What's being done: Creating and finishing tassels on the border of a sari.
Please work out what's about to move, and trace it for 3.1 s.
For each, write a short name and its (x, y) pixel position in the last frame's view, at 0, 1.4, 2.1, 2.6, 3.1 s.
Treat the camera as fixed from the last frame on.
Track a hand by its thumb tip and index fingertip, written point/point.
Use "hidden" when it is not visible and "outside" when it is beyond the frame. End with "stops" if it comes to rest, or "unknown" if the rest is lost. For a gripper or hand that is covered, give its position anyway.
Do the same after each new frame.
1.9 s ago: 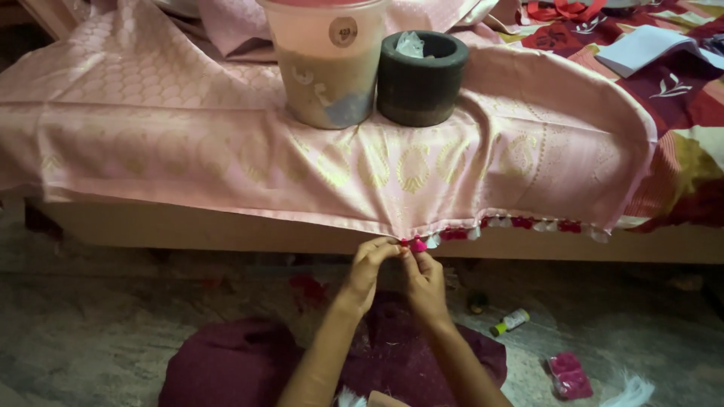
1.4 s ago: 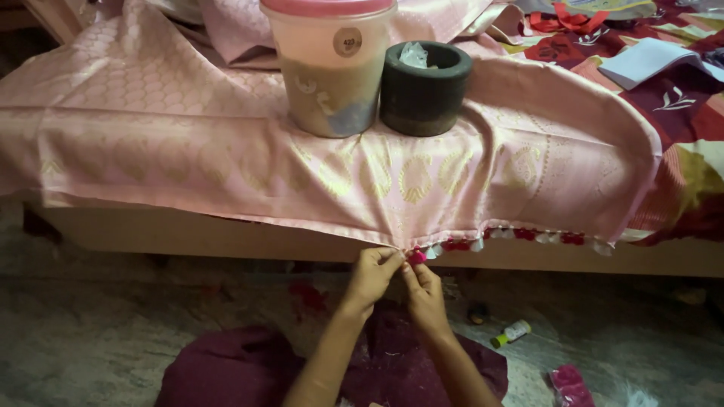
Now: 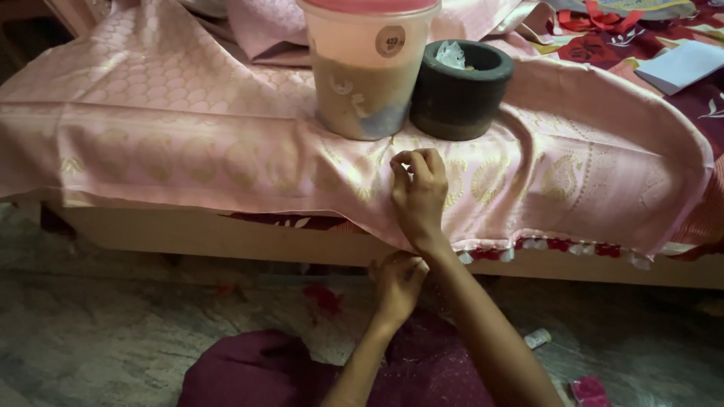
right hand: (396, 161)/(396, 161) (397, 160)/(397, 159) (405, 175)/(406, 176) (402, 232)/(400, 228) (440, 217)/(434, 204)

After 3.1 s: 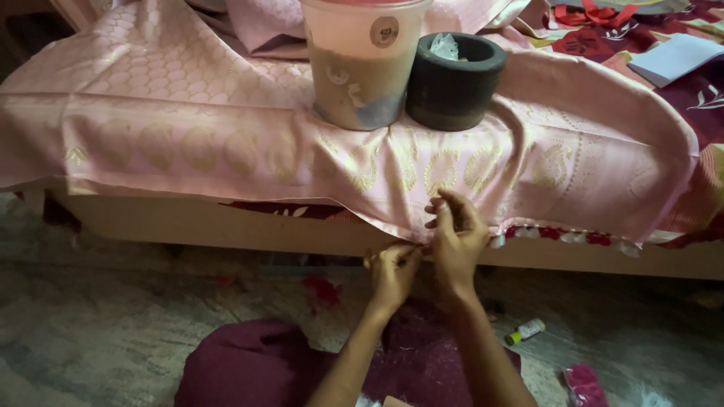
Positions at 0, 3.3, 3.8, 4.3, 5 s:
left hand: (418, 251)/(421, 252) (410, 244)/(408, 242) (408, 241)/(407, 238) (412, 241)/(420, 242) (416, 249)/(415, 246)

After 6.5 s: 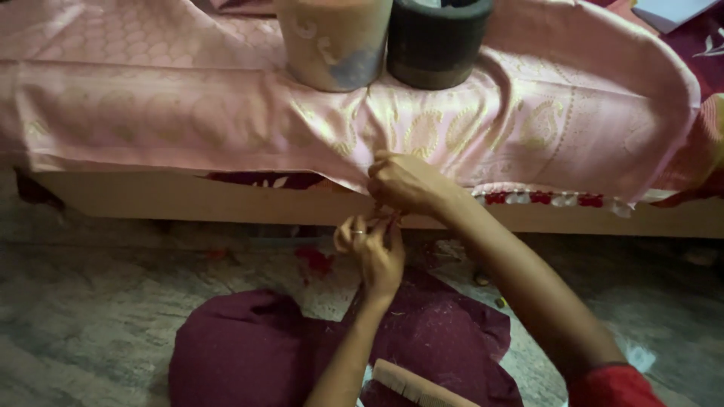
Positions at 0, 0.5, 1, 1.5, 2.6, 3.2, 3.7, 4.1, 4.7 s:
magenta thread tassel: (395, 217) (395, 218) (401, 226) (401, 219) (413, 211) (415, 213) (417, 211) (416, 209) (411, 210)
left hand: (399, 222)/(393, 217) (397, 225)/(402, 224) (404, 226)/(397, 221) (403, 226)/(400, 223) (415, 213)/(414, 219) (418, 223)/(409, 214) (410, 209)/(410, 206) (409, 212)/(407, 208) (398, 205)/(400, 205)
right hand: (374, 185)/(380, 188) (406, 229)/(399, 218) (394, 208)/(383, 205) (416, 224)/(411, 215) (427, 212)/(423, 210) (424, 209)/(420, 210) (423, 219)/(422, 216) (426, 215)/(422, 207) (426, 217)/(422, 215)

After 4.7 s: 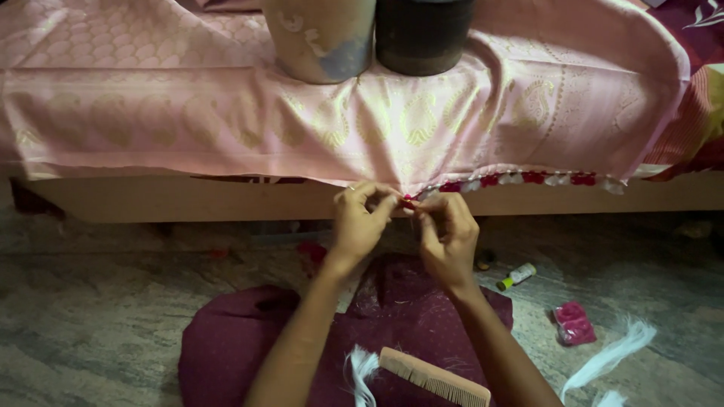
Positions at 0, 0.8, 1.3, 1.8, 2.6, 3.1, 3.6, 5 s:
magenta thread tassel: (408, 202) (414, 202) (414, 199) (410, 196) (409, 191) (397, 193) stops
left hand: (395, 198)/(397, 198) (408, 198)/(408, 195) (406, 197)/(401, 192) (390, 182)/(389, 186) (391, 179)/(407, 188) (408, 201)/(385, 193) (381, 201)/(384, 196) (397, 216)/(378, 198)
right hand: (424, 210)/(420, 208) (425, 197)/(422, 184) (424, 196)/(421, 192) (430, 194)/(430, 192) (423, 187)/(425, 185) unknown

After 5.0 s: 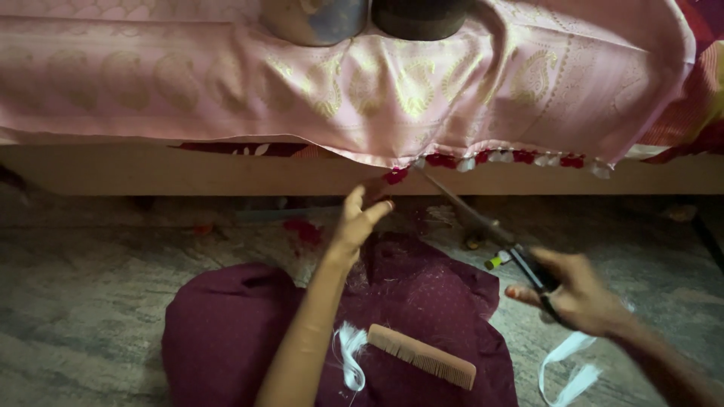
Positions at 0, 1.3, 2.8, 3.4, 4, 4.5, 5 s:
magenta thread tassel: (394, 176) (391, 178) (399, 184) (396, 187) (391, 191) (383, 197) (380, 188)
black-handled scissors: (509, 246) (511, 206) (504, 189) (487, 195) (468, 288) hidden hidden
sewing needle: hidden (389, 199) (391, 203) (390, 208) (379, 211) (373, 212) (345, 277)
left hand: (391, 204)/(371, 185) (387, 212)/(394, 215) (380, 214)/(392, 213) (380, 222)/(392, 222) (368, 222)/(380, 226) (352, 222)/(362, 222) (327, 285)/(334, 289)
right hand: (510, 290)/(520, 284) (583, 245)/(569, 210) (583, 209)/(554, 182) (559, 223)/(543, 198) (509, 309)/(504, 297) outside outside

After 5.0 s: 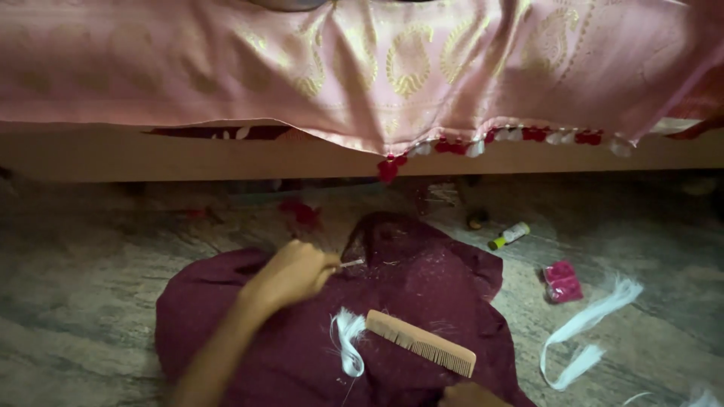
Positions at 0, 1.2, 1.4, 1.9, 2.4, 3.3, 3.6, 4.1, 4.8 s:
magenta thread tassel: (387, 171) (404, 178) (399, 174) (396, 168) (400, 171) (400, 165) (406, 164) (394, 156) (397, 152)
black-handled scissors: hidden hidden hidden hidden hidden hidden hidden (515, 229) (487, 170)
peach plastic comb: (421, 343) (421, 343) (421, 343) (467, 197) (482, 163) (421, 332) stops
left hand: (332, 271)/(339, 275) (402, 165)/(403, 170) (391, 158)/(390, 161) (394, 151)/(402, 159) (399, 150)/(407, 159) (400, 151)/(399, 153) (403, 160)/(412, 160) (393, 163)/(404, 164) (394, 168)/(406, 169)
right hand: outside/(434, 398) (460, 220)/(460, 221) (415, 298)/(414, 286) (443, 203)/(432, 196) (460, 175)/(440, 161) (450, 402)/(449, 398) (488, 400)/(490, 399) (537, 280)/(545, 264) (514, 223)/(510, 169)

